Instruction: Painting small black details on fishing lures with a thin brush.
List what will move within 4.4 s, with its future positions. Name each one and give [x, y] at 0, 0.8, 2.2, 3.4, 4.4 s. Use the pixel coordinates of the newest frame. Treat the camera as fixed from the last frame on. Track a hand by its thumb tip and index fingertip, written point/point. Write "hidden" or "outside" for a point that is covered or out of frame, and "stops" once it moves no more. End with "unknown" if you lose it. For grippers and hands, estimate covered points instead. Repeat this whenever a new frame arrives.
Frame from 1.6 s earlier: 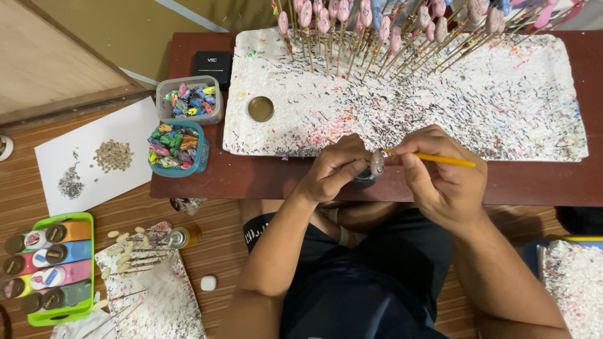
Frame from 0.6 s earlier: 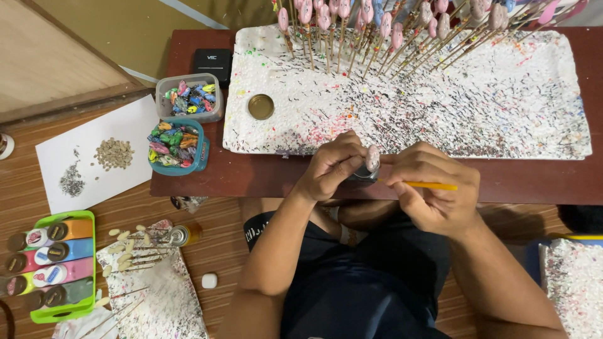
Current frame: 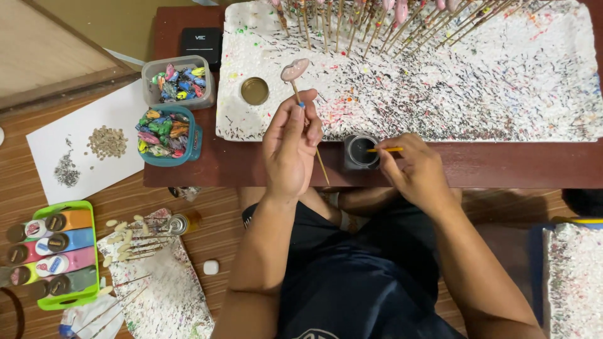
thin yellow paintbrush: [384, 150] [442, 143] [428, 152] [389, 146] [433, 155]
pale pink fishing lure on a stick: [295, 70] [365, 117] [381, 128] [314, 95] [375, 132]
left hand: [297, 112]/[313, 98] [378, 149]/[388, 135] [398, 161]/[405, 161] [321, 132]/[336, 110] [392, 156]/[409, 143]
right hand: [383, 154]/[383, 146] [450, 141]/[436, 134] [412, 145]/[414, 140] [386, 150]/[385, 143] [425, 149]/[420, 144]

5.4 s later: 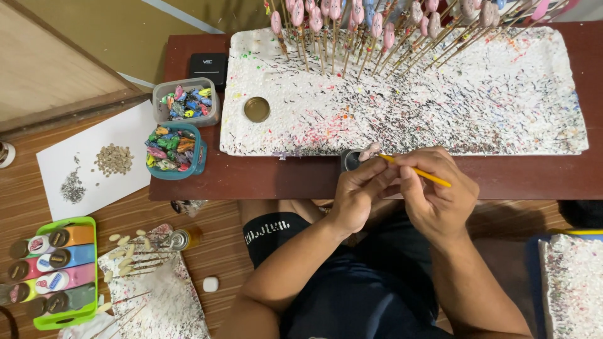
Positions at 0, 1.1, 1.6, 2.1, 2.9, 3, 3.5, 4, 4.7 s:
thin yellow paintbrush: [416, 170] [427, 168] [524, 96] [502, 45] [489, 51] [489, 52] [487, 53] [486, 55] [561, 215]
pale pink fishing lure on a stick: [369, 152] [386, 104] outside outside outside outside outside outside outside
left hand: [388, 173]/[402, 164] [388, 143]/[388, 131] [352, 97]/[350, 93] [347, 98]/[344, 95] [349, 99]/[345, 96] [350, 98]/[346, 96] [350, 98]/[347, 95] [350, 96]/[346, 94] [421, 113]/[413, 102]
right hand: [404, 163]/[404, 159] [412, 173]/[416, 162] [511, 91]/[515, 88] [493, 38]/[499, 36] [484, 42]/[487, 40] [482, 42]/[484, 41] [479, 42]/[482, 40] [480, 42]/[485, 39] [548, 208]/[557, 203]

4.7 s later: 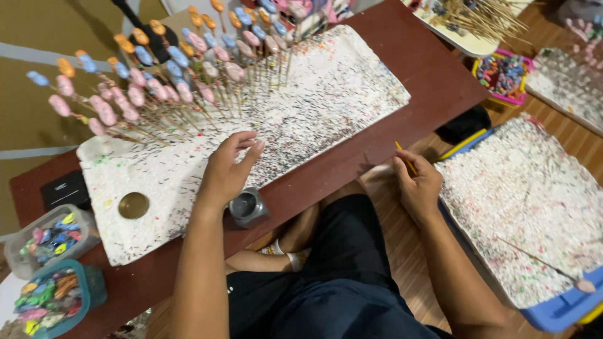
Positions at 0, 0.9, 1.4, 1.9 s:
thin yellow paintbrush: [406, 159] [529, 243] [537, 235] [430, 174]
pale pink fishing lure on a stick: [584, 285] [593, 279] outside [474, 159]
left hand: [260, 146]/[253, 137] [466, 217]/[464, 193] [459, 217]/[458, 194] [403, 170]/[404, 153]
right hand: [396, 159]/[399, 152] [513, 247]/[521, 239] [529, 240]/[526, 236] [427, 186]/[430, 182]

